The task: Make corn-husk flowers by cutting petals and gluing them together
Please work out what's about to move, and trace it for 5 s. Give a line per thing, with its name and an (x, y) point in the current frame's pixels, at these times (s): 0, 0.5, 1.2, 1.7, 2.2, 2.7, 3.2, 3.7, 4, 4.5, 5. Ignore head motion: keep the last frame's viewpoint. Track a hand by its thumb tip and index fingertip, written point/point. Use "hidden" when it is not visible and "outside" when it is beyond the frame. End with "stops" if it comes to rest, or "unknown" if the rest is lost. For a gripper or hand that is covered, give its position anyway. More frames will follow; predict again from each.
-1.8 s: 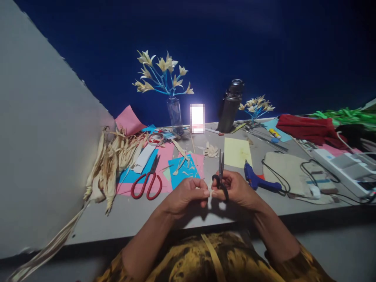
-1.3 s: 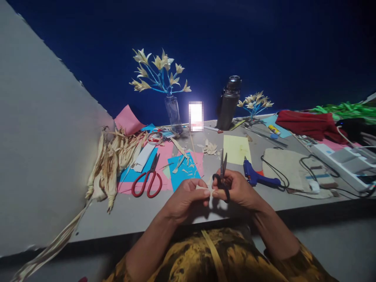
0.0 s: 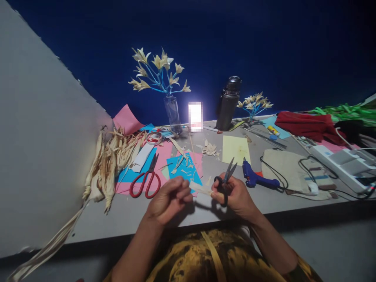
black-handled scissors: (225, 182) (224, 177) (226, 171) (243, 166) (231, 171) (233, 167) (223, 174) (217, 185) (221, 184) (209, 202) (209, 200)
small pale corn-husk piece: (200, 189) (205, 182) (209, 187) (205, 196) (204, 200) (206, 202) (201, 183) (202, 194) (195, 181) (199, 178) (194, 176)
left hand: (186, 182)/(180, 190) (207, 188)/(203, 194) (209, 194)/(203, 200) (204, 197)/(198, 203) (204, 201)/(199, 206) (203, 204)/(197, 208) (200, 190)/(195, 193) (201, 189)/(197, 195) (188, 177)/(183, 182) (196, 175)/(190, 183) (198, 176)/(190, 183)
right hand: (210, 193)/(215, 188) (207, 191)/(214, 184) (220, 183)/(222, 177) (227, 181)/(229, 176) (223, 189)/(222, 182) (222, 184)/(222, 178) (216, 185)/(217, 182) (203, 202)/(210, 195) (213, 197)/(210, 191) (203, 216)/(204, 217) (202, 215)/(214, 226)

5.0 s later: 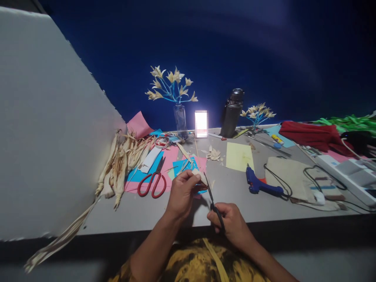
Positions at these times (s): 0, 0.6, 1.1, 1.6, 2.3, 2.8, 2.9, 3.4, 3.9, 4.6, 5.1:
black-handled scissors: (212, 201) (238, 178) (234, 176) (216, 198) (217, 198) (239, 178) (238, 179) (242, 182) (221, 203) (219, 205) (219, 206)
small pale corn-husk piece: (199, 175) (211, 186) (216, 189) (211, 179) (212, 181) (217, 189) (216, 192) (215, 187) (209, 186) stops
left hand: (203, 175)/(195, 182) (214, 188)/(207, 189) (218, 193)/(211, 197) (212, 183)/(207, 187) (214, 182)/(208, 187) (218, 190)/(213, 192) (220, 192)/(214, 195) (223, 194)/(219, 194) (214, 188)/(207, 188) (213, 188)/(203, 176) (212, 189)/(203, 177)
right hand: (206, 214)/(216, 227) (218, 187)/(222, 186) (221, 187)/(223, 189) (210, 205)/(214, 220) (208, 206)/(217, 222) (223, 190)/(224, 189) (221, 191)/(222, 188) (219, 190)/(223, 190) (217, 214)/(221, 224) (213, 218)/(224, 227) (213, 220)/(225, 230)

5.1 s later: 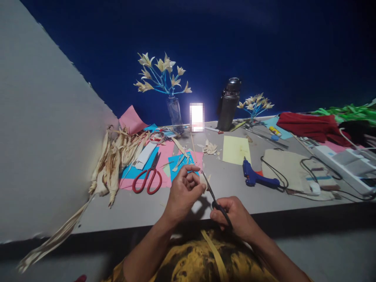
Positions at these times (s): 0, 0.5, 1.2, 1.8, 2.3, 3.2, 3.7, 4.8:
black-handled scissors: (214, 201) (216, 204) (239, 179) (221, 207) (221, 209) (222, 210) (221, 213) (234, 180)
small pale corn-husk piece: (203, 181) (204, 187) (211, 188) (204, 185) (203, 186) (203, 189) (203, 191) (212, 193)
left hand: (206, 184)/(198, 172) (207, 189)/(198, 174) (209, 191)/(206, 188) (203, 185)/(198, 184) (203, 185)/(197, 185) (203, 188)/(199, 186) (202, 190)/(200, 190) (213, 194)/(209, 195)
right hand: (208, 215)/(220, 224) (209, 219)/(224, 229) (218, 186)/(222, 186) (216, 227)/(227, 231) (216, 230)/(230, 233) (219, 232)/(236, 234) (217, 236)/(234, 238) (215, 191)/(218, 188)

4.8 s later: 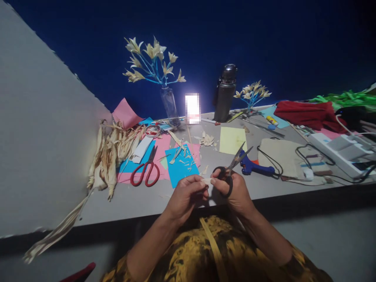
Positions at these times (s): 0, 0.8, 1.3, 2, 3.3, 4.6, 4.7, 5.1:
black-handled scissors: (229, 168) (224, 167) (220, 164) (204, 190) (205, 192) stops
small pale corn-husk piece: (207, 182) (203, 177) (205, 184) (194, 172) (199, 177) (200, 180) stops
left hand: (208, 182)/(204, 184) (203, 180)/(199, 183) (199, 184)/(199, 185) (197, 176)/(192, 177) (201, 179)/(195, 181) (201, 186)/(195, 188) (201, 186)/(195, 188) (203, 187)/(198, 190)
right hand: (210, 180)/(214, 177) (204, 183)/(208, 176) (203, 181)/(208, 178) (194, 203)/(199, 206) (197, 202)/(208, 215) (200, 205)/(209, 218) (199, 205)/(210, 218) (198, 202)/(211, 217)

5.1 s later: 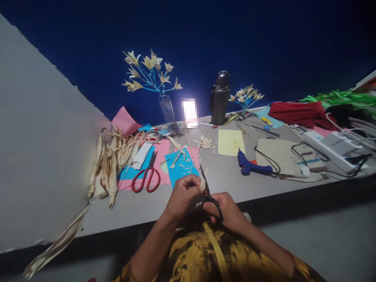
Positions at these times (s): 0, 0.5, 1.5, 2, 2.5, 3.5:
black-handled scissors: (208, 193) (213, 186) (214, 172) hidden hidden hidden
small pale corn-husk piece: (202, 184) (212, 185) (202, 152) (201, 161) stops
left hand: (204, 189)/(200, 192) (215, 188)/(209, 190) (203, 154)/(198, 156) (203, 159)/(199, 163) (204, 165)/(201, 166) (204, 162)/(201, 165)
right hand: (200, 204)/(214, 219) (205, 201)/(212, 210) (215, 173)/(215, 173) (199, 159)/(204, 162) (201, 159)/(207, 159) (205, 158)/(209, 156)

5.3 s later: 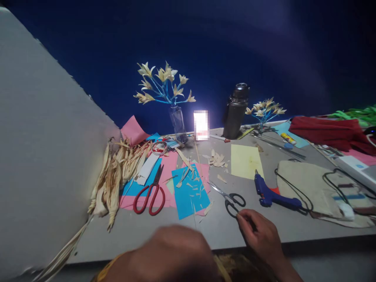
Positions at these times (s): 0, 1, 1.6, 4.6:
left hand: (177, 240)/(175, 249) (169, 166)/(170, 166) (182, 169)/(184, 171) (176, 279)/(193, 268)

